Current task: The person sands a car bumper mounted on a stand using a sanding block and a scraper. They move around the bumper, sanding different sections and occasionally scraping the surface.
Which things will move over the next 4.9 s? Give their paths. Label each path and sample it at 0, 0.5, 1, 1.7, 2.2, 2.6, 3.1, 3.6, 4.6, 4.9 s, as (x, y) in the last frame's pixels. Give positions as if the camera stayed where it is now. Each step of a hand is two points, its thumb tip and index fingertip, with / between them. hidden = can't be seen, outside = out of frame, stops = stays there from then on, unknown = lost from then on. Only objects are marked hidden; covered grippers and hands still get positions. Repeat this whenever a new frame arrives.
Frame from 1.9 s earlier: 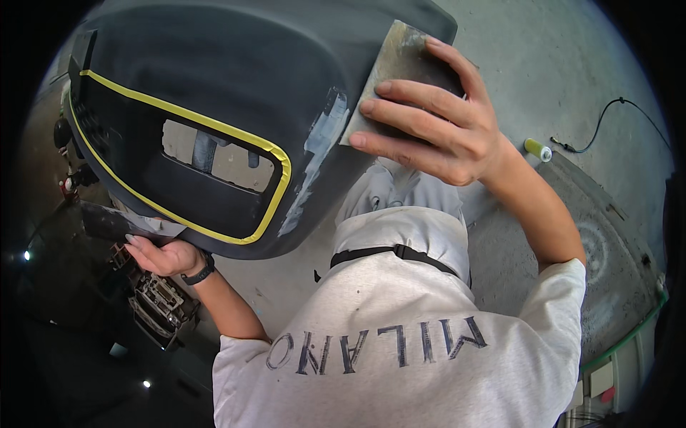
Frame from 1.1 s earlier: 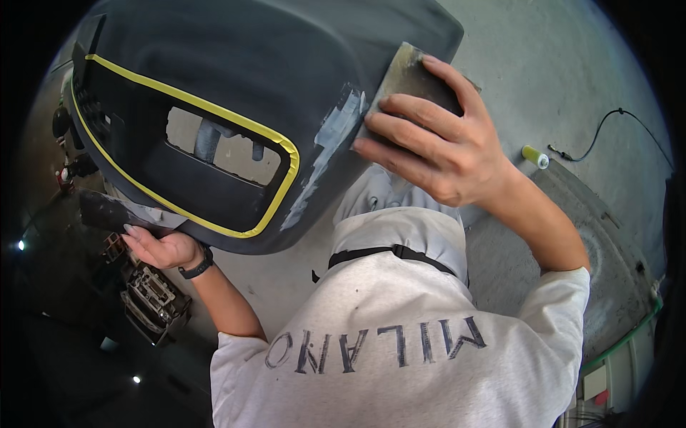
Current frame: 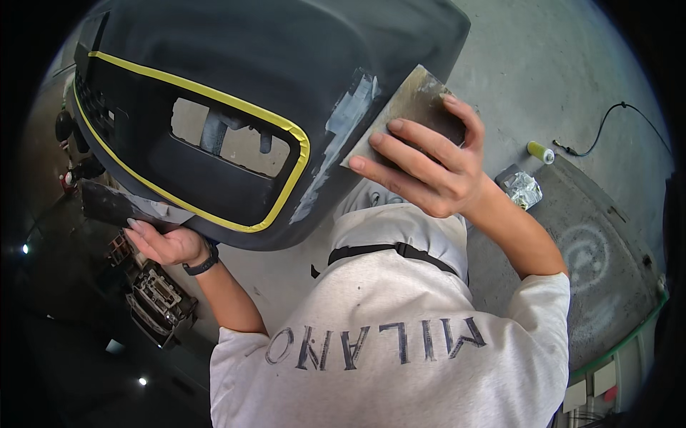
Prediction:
small metal putty scraper: (407, 120) (407, 120) (414, 115) (421, 94) (414, 59) (413, 136) (372, 127) (379, 107) (343, 202) (370, 272)
dark rectangular metal plate with putty: (132, 208) (129, 208) (129, 206) (127, 208) (128, 207) (131, 207) (127, 190) (124, 186) (135, 175) (183, 214)
left hand: (142, 225)/(126, 224) (142, 224)/(126, 222) (139, 223)/(124, 221) (139, 222)/(123, 221) (139, 223)/(122, 221) (134, 225)/(125, 211) (128, 213)/(120, 200) (135, 205)/(117, 200) (143, 198)/(128, 187) (185, 253)/(170, 223)
right hand: (379, 163)/(354, 158) (380, 163)/(352, 158) (380, 162)/(361, 150) (392, 147)/(367, 137) (408, 124)/(358, 111) (391, 182)/(363, 171) (353, 172)/(319, 167) (364, 154)/(326, 147) (346, 221)/(305, 215) (371, 266)/(347, 274)

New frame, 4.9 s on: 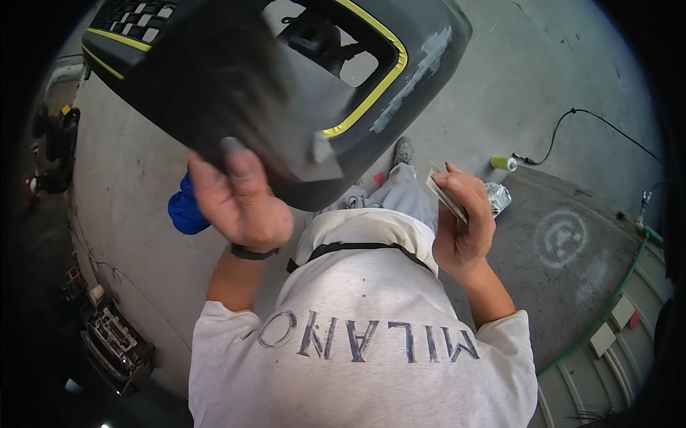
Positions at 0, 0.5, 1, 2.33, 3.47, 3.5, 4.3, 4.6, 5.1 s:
small metal putty scraper: (447, 194) (461, 248) (421, 255) (519, 180) (469, 82) (465, 76) (462, 63) (450, 61) (462, 56)
dark rectangular metal plate with putty: (252, 94) (389, 220) (391, 204) (491, 151) (422, 163) (420, 164) (409, 170) (415, 179) (410, 171)
left hand: (224, 155)/(215, 112) (368, 234)/(383, 201) (375, 244)/(362, 192) (494, 152)/(480, 137) (416, 166)/(413, 162) (414, 168)/(411, 164) (400, 176)/(396, 169) (403, 181)/(401, 175) (401, 175)/(399, 167)
right hand: (436, 200)/(435, 186) (431, 275)/(417, 261) (405, 287)/(384, 267) (517, 174)/(519, 132) (471, 100)/(470, 80) (467, 95)/(466, 75) (460, 81)/(458, 59) (446, 80)/(447, 57) (462, 73)/(461, 54)

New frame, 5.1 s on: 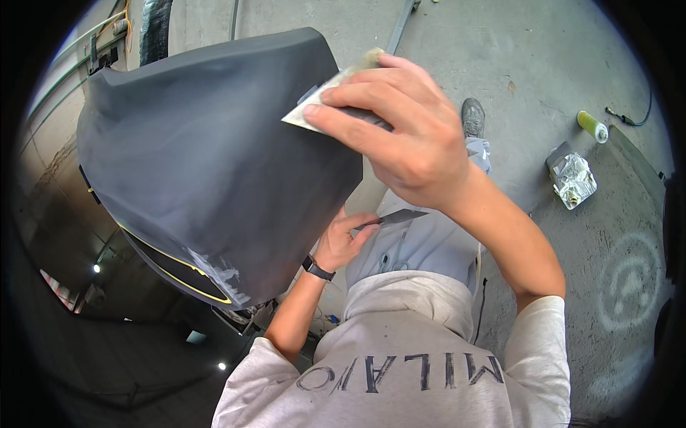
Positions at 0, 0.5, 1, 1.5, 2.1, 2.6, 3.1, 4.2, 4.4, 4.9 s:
small metal putty scraper: (343, 97) (352, 136) (339, 88) (353, 136) (329, 86) (350, 135) (325, 93) (356, 153) (364, 135) (365, 99)
dark rectangular metal plate with putty: (392, 218) (383, 223) (394, 222) (391, 224) (394, 219) (391, 226) (393, 223) (379, 231) (396, 223) (395, 218)
right hand: (358, 135)/(320, 118) (361, 164)/(319, 154) (347, 115)/(303, 106) (359, 163)/(322, 156) (337, 125)/(292, 114) (355, 168)/(320, 153) (347, 128)/(305, 110) (356, 198)/(329, 171) (396, 148)/(362, 132) (382, 122)/(343, 112)

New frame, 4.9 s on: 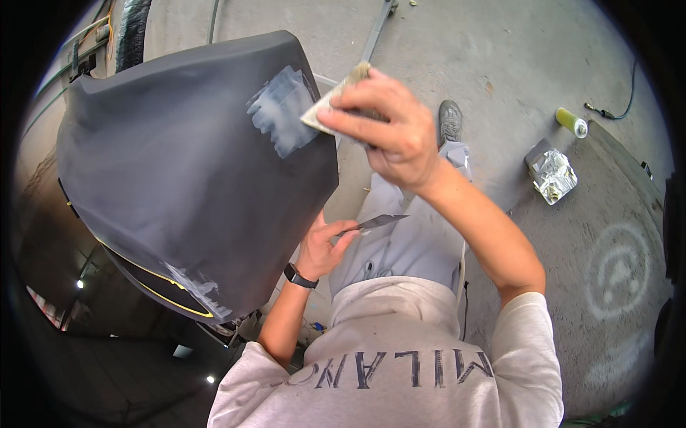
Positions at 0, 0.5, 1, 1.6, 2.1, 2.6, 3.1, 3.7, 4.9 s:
small metal putty scraper: (342, 102) (448, 151) (417, 284) (372, 316) (359, 357) (367, 347) (377, 336) (533, 283) hidden
dark rectangular metal plate with putty: (375, 223) (376, 217) (387, 262) (354, 293) (364, 333) (340, 351) (348, 327) (463, 290) hidden
left hand: (355, 235)/(354, 225) (364, 229)/(364, 216) (370, 264)/(386, 248) (348, 304)/(342, 286) (352, 336)/(362, 314) (325, 350)/(336, 332) (338, 334)/(354, 313) (438, 306)/(451, 281) unknown
right hand: (360, 125)/(320, 116) (444, 162)/(426, 141) (408, 305)/(390, 296) (374, 322)/(357, 317) (350, 359)/(338, 357) (401, 335)/(390, 328) (377, 339)/(395, 300) (568, 247)/(532, 239) unknown

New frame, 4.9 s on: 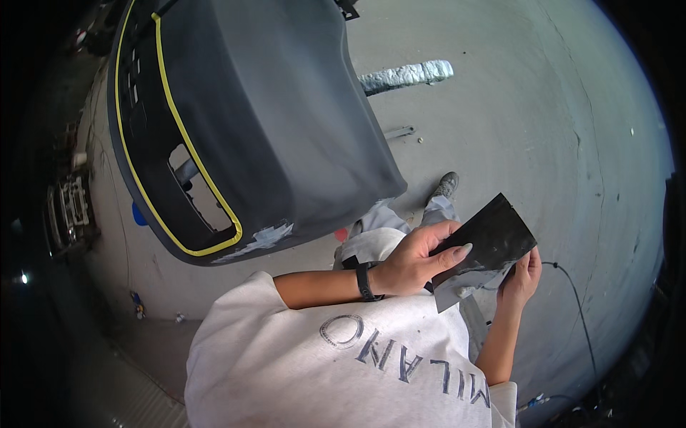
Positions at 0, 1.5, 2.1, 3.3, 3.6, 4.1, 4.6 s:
small metal putty scraper: (508, 276) hidden (558, 168) (563, 121) (560, 92) (569, 26) outside
dark rectangular metal plate with putty: (480, 249) hidden (509, 144) (506, 96) (506, 77) (522, 8) outside
left hand: (465, 251)/(477, 245) (409, 235)/(404, 186) (298, 135)/(226, 98) (244, 81)/(175, 73) outside/(169, 11) (204, 40)/(158, 42) (201, 12)/(163, 11)

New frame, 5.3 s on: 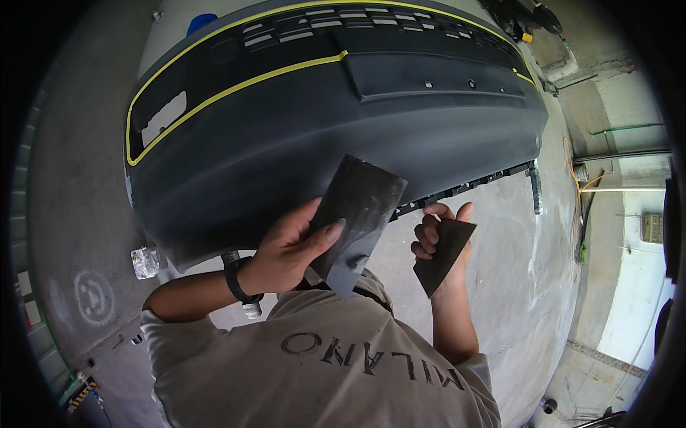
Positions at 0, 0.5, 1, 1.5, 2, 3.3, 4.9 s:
small metal putty scraper: (443, 254) (417, 229) (368, 211) (362, 128) (366, 128) (360, 129) (376, 147)
dark rectangular metal plate with putty: (355, 223) (343, 181) (284, 138) (166, 138) (165, 145) (164, 152) (161, 163)
left hand: (339, 228)/(351, 218) (325, 195)/(334, 159) (263, 161)/(245, 127) (151, 159)/(152, 137) (148, 169)/(148, 147) (146, 173)/(148, 149) (139, 179)/(141, 158)
right hand: (469, 207)/(425, 215) (415, 225)/(435, 175) (362, 239)/(347, 217) (378, 145)/(352, 123) (383, 144)/(356, 124) (386, 147)/(352, 123) (386, 166)/(355, 143)

